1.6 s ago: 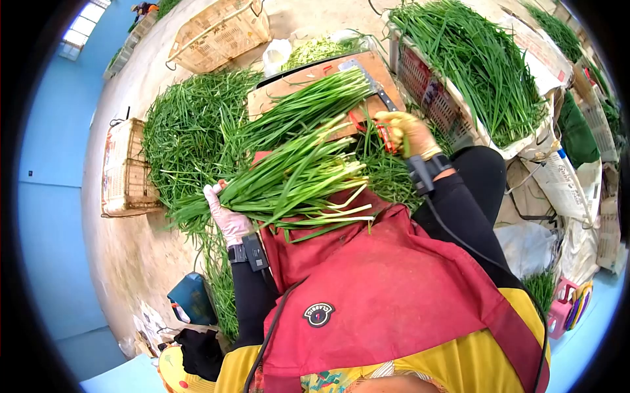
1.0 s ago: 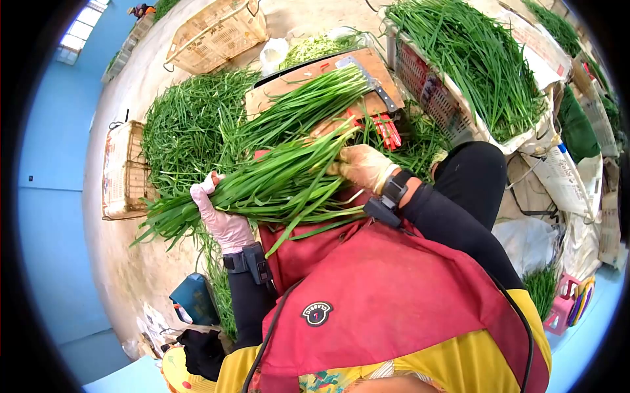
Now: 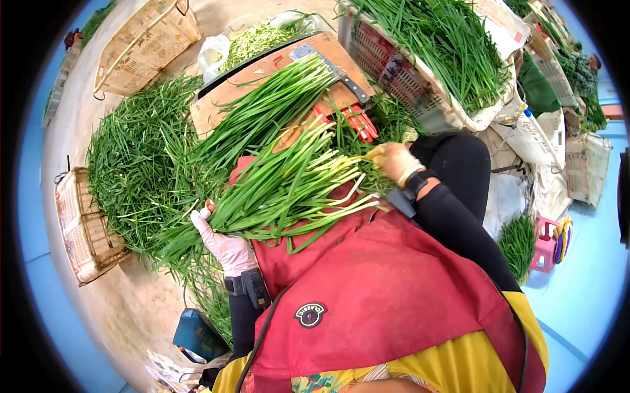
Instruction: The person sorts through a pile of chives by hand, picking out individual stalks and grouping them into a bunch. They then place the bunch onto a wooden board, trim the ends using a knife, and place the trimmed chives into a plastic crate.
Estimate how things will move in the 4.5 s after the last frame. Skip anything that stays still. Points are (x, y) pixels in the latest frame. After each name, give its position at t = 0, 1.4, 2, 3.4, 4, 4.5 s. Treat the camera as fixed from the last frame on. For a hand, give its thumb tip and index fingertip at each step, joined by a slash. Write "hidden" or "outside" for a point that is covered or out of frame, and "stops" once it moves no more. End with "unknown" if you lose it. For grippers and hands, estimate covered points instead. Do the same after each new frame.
bunch of green chives: (268, 195) (269, 207) (268, 214) (276, 226) (346, 261) (337, 242)
left hand: (190, 216)/(208, 207) (202, 241)/(214, 227) (193, 245)/(205, 229) (181, 270)/(204, 262) (227, 356)/(248, 331) (419, 320)/(369, 315)
right hand: (373, 160)/(368, 157) (350, 185)/(337, 174) (334, 194)/(320, 193) (382, 163)/(374, 153) (421, 145)/(405, 136) (387, 199)/(366, 188)

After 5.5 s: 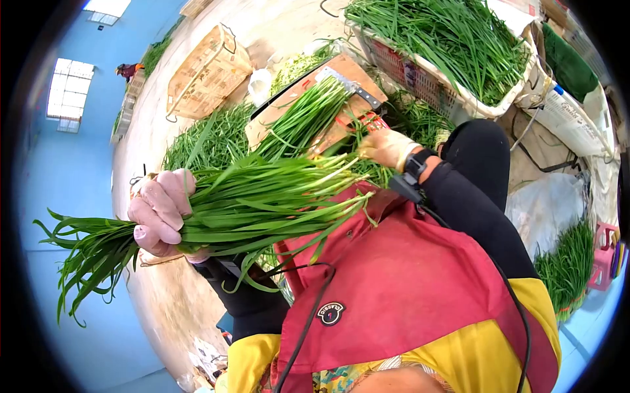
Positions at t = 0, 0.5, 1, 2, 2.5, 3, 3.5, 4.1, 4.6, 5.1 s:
bunch of green chives: (226, 206) (230, 204) (230, 198) (210, 196) (159, 211) (277, 203) (280, 205) (271, 205) (279, 206) (277, 207)
left hand: (143, 226)/(170, 237) (151, 220)/(176, 231) (151, 212)/(178, 224) (131, 205)/(160, 220) (104, 217)/(136, 217) (215, 211)/(227, 208) (223, 219)/(235, 216) (215, 216)/(228, 214) (222, 220)/(234, 218) (220, 223)/(233, 219)
right hand: (361, 151)/(364, 152) (334, 156)/(332, 163) (344, 174)/(352, 177) (361, 166)/(352, 159) (367, 181)/(362, 177) (362, 160)/(346, 163) (359, 138)/(362, 147) (323, 160)/(315, 147) (380, 149)/(371, 137) (353, 151)/(347, 149)

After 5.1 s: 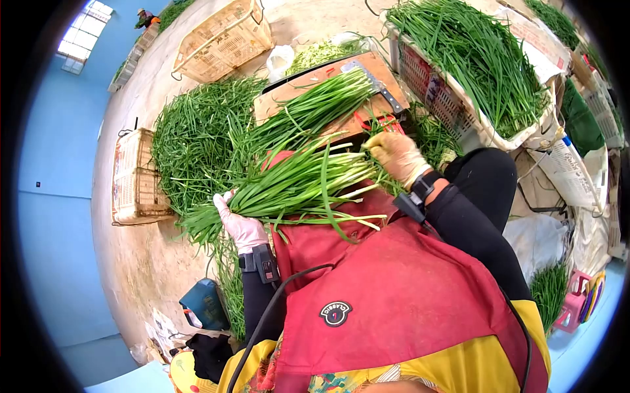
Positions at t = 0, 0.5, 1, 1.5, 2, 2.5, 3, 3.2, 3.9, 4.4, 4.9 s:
right hand: (376, 148)/(370, 145) (357, 174)/(351, 170) (356, 168)/(342, 161) (353, 170)/(338, 153) (351, 162)/(349, 159) (372, 182)/(377, 178) (419, 156)/(412, 143) (357, 175)/(352, 160) (330, 171)/(331, 167) (413, 160)/(416, 157) (332, 161)/(336, 160)

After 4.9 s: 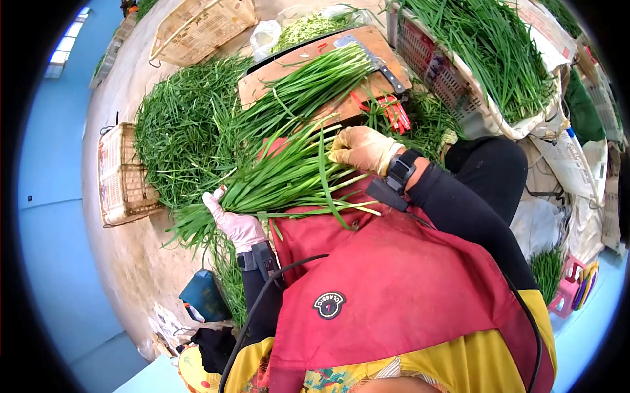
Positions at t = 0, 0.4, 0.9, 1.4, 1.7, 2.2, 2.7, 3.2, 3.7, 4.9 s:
bunch of green chives: (271, 182) (273, 183) (264, 180) (257, 184) (257, 186) (172, 156) (307, 220) (303, 232) (314, 224) (324, 221)
left hand: (204, 194)/(221, 186) (204, 194)/(224, 186) (186, 196)/(204, 193) (185, 190)/(205, 194) (185, 189)/(205, 196) (102, 156)/(144, 166) (313, 281)/(316, 278) (229, 255)/(236, 243) (306, 192)/(302, 163) (330, 209)/(350, 199)
right hand: (333, 153)/(337, 151) (397, 157)/(401, 142) (386, 130)/(380, 126) (329, 158)/(332, 152) (375, 148)/(378, 148) (400, 131)/(394, 134) (372, 157)/(354, 153) (341, 138)/(331, 135) (318, 130)/(301, 120) (432, 65)/(410, 62)

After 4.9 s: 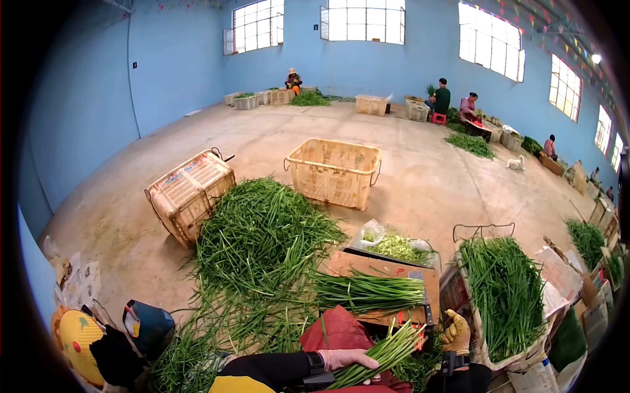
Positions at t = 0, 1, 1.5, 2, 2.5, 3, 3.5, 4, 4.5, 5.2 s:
bunch of green chives: (364, 367) (363, 358) (373, 353) (374, 346) (382, 351) (377, 346) (378, 352) (374, 355) (376, 360) (383, 360)
left hand: (376, 362)/(385, 364) (377, 335)/(389, 348) (383, 342)/(392, 343) (383, 339)/(392, 340) (390, 357)/(396, 347) (388, 338)/(395, 337) (395, 340)/(395, 334) (382, 337)/(386, 334) (388, 326)/(389, 331) (398, 335)/(396, 341)
right hand: (461, 314)/(450, 309) (432, 321)/(429, 312) (423, 322)/(422, 311) (422, 327)/(419, 319) (416, 333)/(416, 333) (413, 343)/(409, 332) (404, 331)/(402, 317) (407, 333)/(406, 323) (406, 333)/(403, 325) (412, 336)/(403, 320)

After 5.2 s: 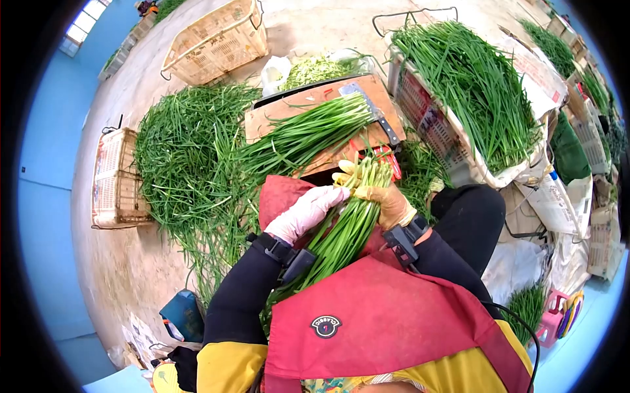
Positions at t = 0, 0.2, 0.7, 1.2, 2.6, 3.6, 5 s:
left hand: (345, 190)/(349, 196) (348, 197)/(349, 198) (353, 261)/(364, 229) (363, 256)/(366, 221) (343, 238)/(346, 221) (348, 246)/(347, 226) (333, 243)/(336, 229)
right hand: (363, 187)/(344, 163) (366, 189)/(350, 164) (388, 175)/(373, 155) (361, 198)/(363, 194) (375, 207)/(373, 193) (417, 167)/(412, 162) (402, 190)/(401, 169)

